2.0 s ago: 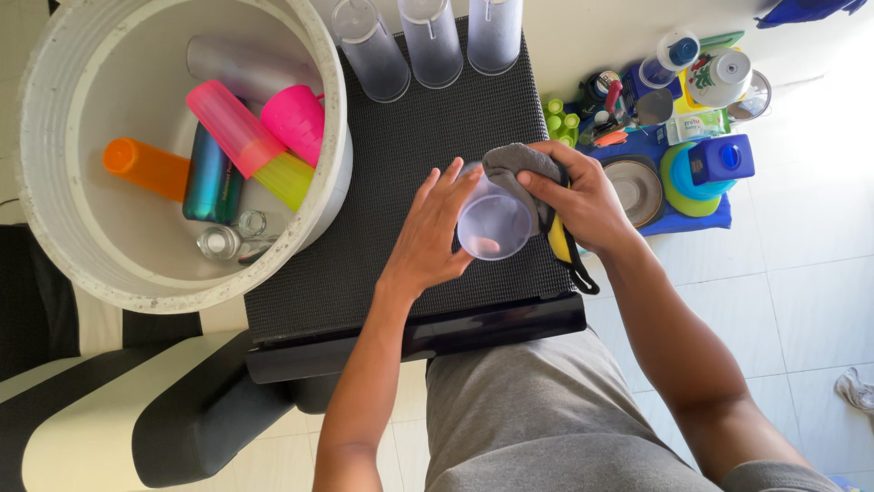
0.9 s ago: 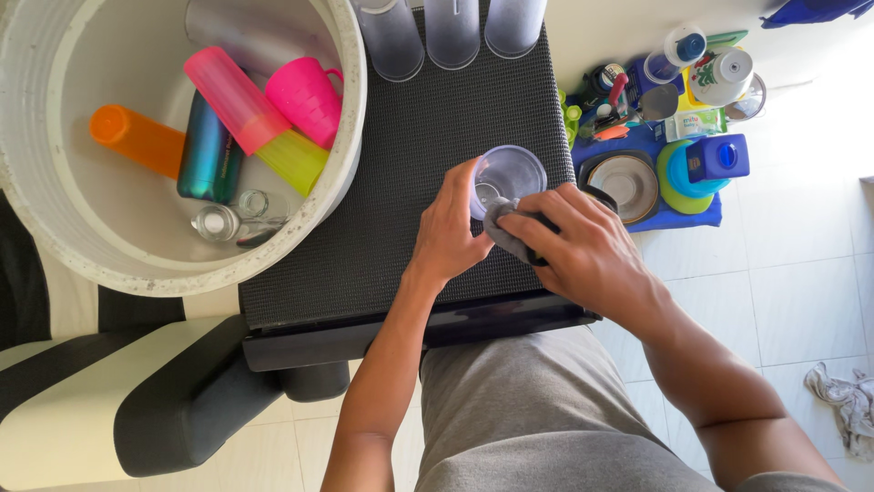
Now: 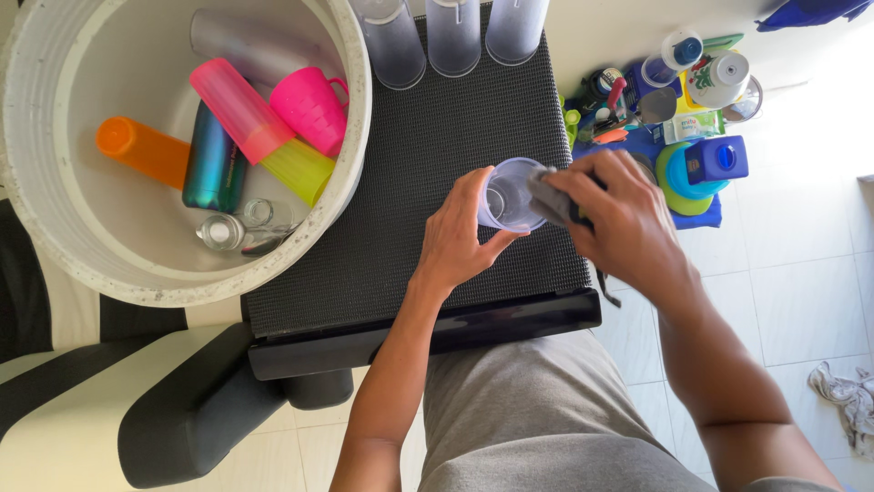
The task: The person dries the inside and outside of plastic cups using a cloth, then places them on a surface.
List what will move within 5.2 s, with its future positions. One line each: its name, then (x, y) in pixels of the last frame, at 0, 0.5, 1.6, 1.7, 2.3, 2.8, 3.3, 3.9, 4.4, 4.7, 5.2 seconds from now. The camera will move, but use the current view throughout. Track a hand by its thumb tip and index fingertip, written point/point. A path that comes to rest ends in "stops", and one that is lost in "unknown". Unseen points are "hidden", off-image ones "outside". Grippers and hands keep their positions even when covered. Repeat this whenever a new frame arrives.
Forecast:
frosted clear plastic tumbler: (512, 195) (509, 188) (547, 184) (554, 186) (560, 108) (539, 72) (529, 61) stops
gray and yellow cloth: (554, 200) (493, 209) (595, 229) (594, 228) (576, 166) (553, 159) (551, 161) (504, 216) (474, 269) (472, 244) (489, 241)
left hand: (528, 234)/(489, 167) (512, 235)/(490, 169) (495, 227)/(557, 208) (496, 231)/(562, 214) (519, 148)/(520, 98) (513, 110)/(498, 67) (508, 122)/(487, 91) (461, 198)/(464, 193) (422, 249)/(419, 225) (354, 247)/(331, 209) (268, 70)/(267, 38)
right hand: (570, 217)/(549, 181) (514, 237)/(484, 199) (577, 195)/(555, 188) (573, 201)/(553, 188) (549, 155)/(559, 114) (538, 145)/(564, 76) (540, 149)/(562, 94) (527, 195)/(512, 163) (510, 263)/(484, 222) (505, 238)/(481, 207) (523, 239)/(502, 205)

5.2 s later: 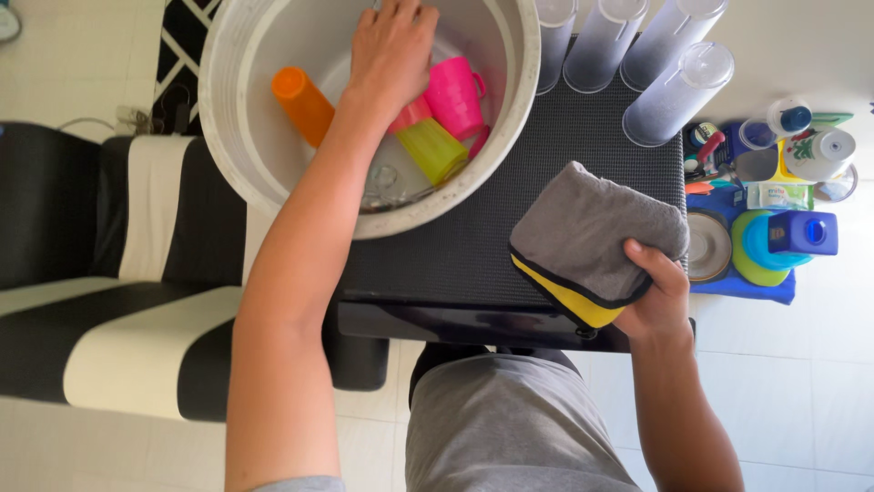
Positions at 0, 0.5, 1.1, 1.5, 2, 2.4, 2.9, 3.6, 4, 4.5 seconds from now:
frosted clear plastic tumbler: hidden (420, 28) outside (467, 113) (517, 188) (532, 218) (500, 221) (498, 232) stops
gray and yellow cloth: (594, 243) (583, 258) (591, 240) (605, 197) (561, 285) (566, 293) (554, 296) (519, 296) (521, 305) (519, 307)
left hand: (416, 51)/(427, 22) (453, 34)/(461, 25) (398, 25)/outside (468, 127)/(515, 86) (527, 209)/(580, 206) (541, 254)/(585, 252) (452, 238)/(444, 112) (508, 201)/(482, 141) (495, 214)/(490, 138) (500, 218)/(503, 135)
right hand: (633, 247)/(615, 212) (622, 268)/(610, 239) (628, 249)/(615, 217) (615, 222)/(627, 181) (528, 300)/(550, 228) (513, 291)/(521, 267) (525, 310)/(522, 236) (515, 305)/(496, 254) (487, 327)/(488, 272) (491, 321)/(485, 277)

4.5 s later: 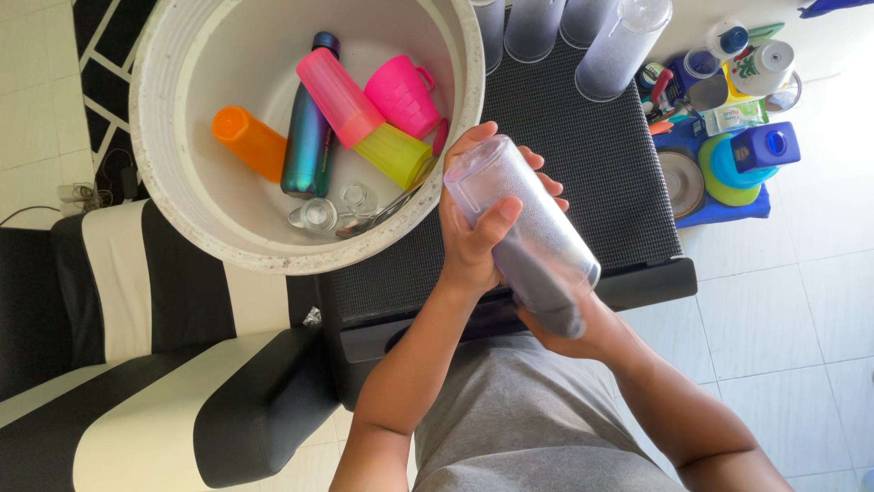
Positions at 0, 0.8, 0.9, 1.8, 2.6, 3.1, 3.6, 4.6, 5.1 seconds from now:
frosted clear plastic tumbler: (522, 221) (535, 227) (538, 224) (562, 203) (571, 193) (596, 192) (580, 197) (529, 225) (541, 241)
gray and yellow cloth: (544, 287) (573, 287) (573, 286) (595, 268) (579, 264) (634, 248) (589, 263) (549, 282) (588, 297)
left hand: (515, 205)/(492, 123) (519, 215)/(512, 129) (525, 214)/(512, 129) (509, 176)/(526, 117) (569, 158)/(535, 120) (578, 169)/(559, 115) (585, 158)/(533, 133) (522, 184)/(484, 157) (504, 220)/(515, 166)
right hand: (519, 308)/(503, 266) (553, 323)/(541, 224) (545, 320)/(536, 232) (572, 299)/(551, 241) (584, 269)/(550, 221) (618, 286)/(586, 201) (591, 267)/(556, 227) (551, 289)/(521, 247) (568, 331)/(542, 270)

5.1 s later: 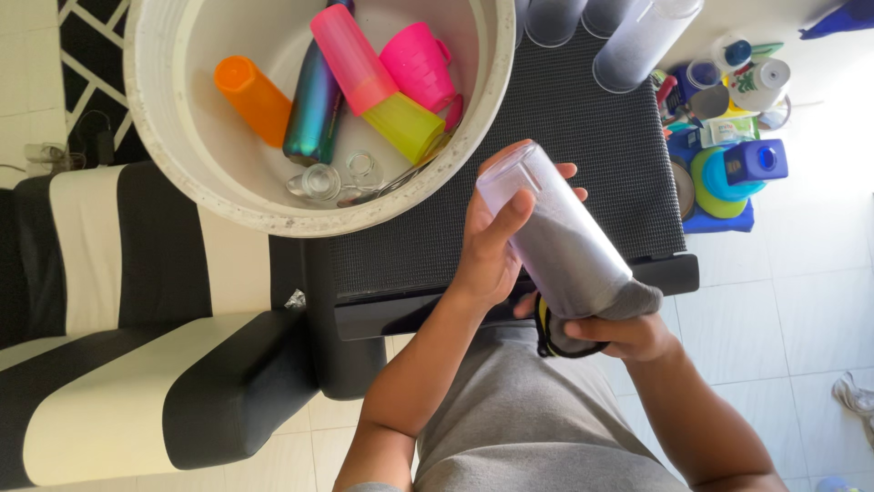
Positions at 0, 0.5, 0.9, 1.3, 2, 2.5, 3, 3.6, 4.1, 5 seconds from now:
frosted clear plastic tumbler: (553, 227) (525, 236) (519, 237) (520, 253) (523, 248) (532, 225) (569, 195) (571, 230) (545, 207) (527, 209)
gray and yellow cloth: (590, 290) (541, 296) (528, 298) (556, 309) (551, 304) (535, 292) (631, 252) (675, 210) (624, 225) (561, 239)
left hand: (521, 200)/(531, 149) (512, 204)/(504, 152) (512, 204)/(494, 154) (495, 224)/(505, 155) (503, 214)/(502, 161) (518, 181)/(513, 146) (498, 169)/(509, 145) (556, 269)/(558, 174) (531, 212)/(519, 153) (499, 203)/(500, 159)
right hand: (567, 322)/(545, 260) (527, 316)/(516, 257) (538, 313)/(512, 254) (532, 344)/(506, 306) (526, 335)/(512, 280) (528, 297)/(513, 249) (586, 265)/(603, 233) (651, 212)/(678, 195) (615, 218)/(632, 196) (535, 249)/(548, 214)

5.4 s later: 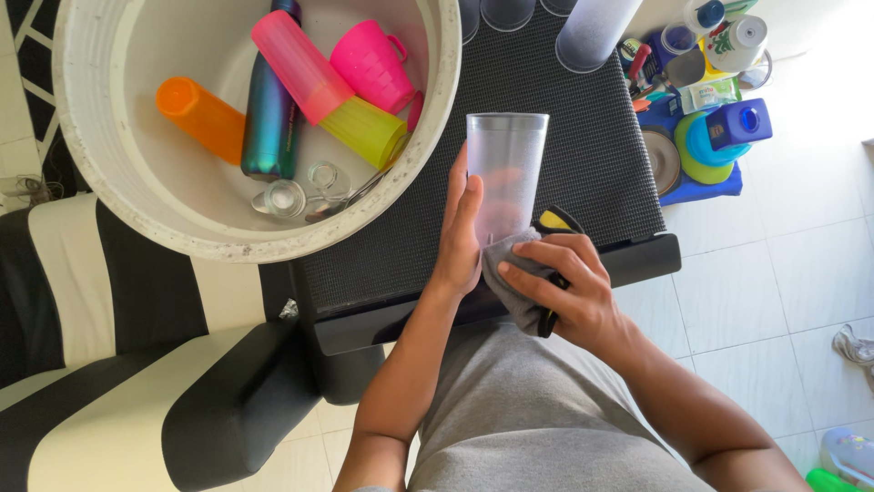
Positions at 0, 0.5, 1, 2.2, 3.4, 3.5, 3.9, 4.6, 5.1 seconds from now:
frosted clear plastic tumbler: (504, 182) (544, 184) (529, 150) (522, 162) (524, 166) (527, 163) (525, 167) (541, 172) (549, 184)
gray and yellow cloth: (526, 277) (601, 137) (569, 227) (558, 233) (557, 242) (555, 244) (558, 242) (571, 210) (600, 145)
left hand: (469, 180)/(476, 139) (517, 177)/(521, 137) (518, 156)/(497, 117) (483, 151)/(500, 124) (489, 150)/(501, 127) (487, 150)/(498, 123) (495, 155)/(500, 128) (515, 159)/(509, 128) (535, 170)/(525, 137)
right hand: (511, 295)/(503, 270) (588, 140)/(598, 101) (556, 238)/(557, 205) (548, 247)/(547, 218) (547, 260)/(544, 228) (547, 259)/(539, 230) (547, 260)/(545, 227) (556, 226)/(560, 181) (588, 154)/(600, 107)

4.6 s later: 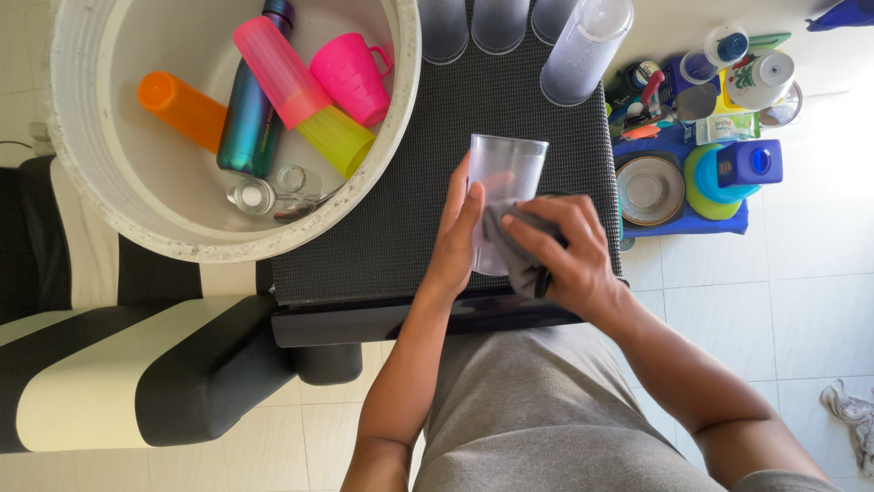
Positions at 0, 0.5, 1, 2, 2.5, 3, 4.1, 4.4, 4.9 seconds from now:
frosted clear plastic tumbler: (503, 200) (510, 213) (484, 195) (519, 219) (484, 201) (498, 217) (488, 190) (508, 190) (523, 195)
gray and yellow cloth: (520, 246) (555, 185) (522, 260) (567, 189) (516, 278) (535, 250) (563, 244) (568, 221) (528, 254)
left hand: (471, 188)/(481, 148) (491, 200)/(496, 160) (455, 185)/(475, 158) (507, 212)/(508, 167) (470, 192)/(467, 151) (467, 196)/(500, 164) (500, 224)/(471, 149) (526, 231)/(493, 154) (533, 239)/(508, 157)
right hand: (507, 258)/(508, 218) (546, 190)/(553, 149) (507, 267)/(509, 231) (556, 193)/(568, 156) (503, 292)/(507, 262) (513, 255)/(529, 225) (550, 247)/(559, 219) (565, 222)/(566, 186) (527, 267)/(512, 228)

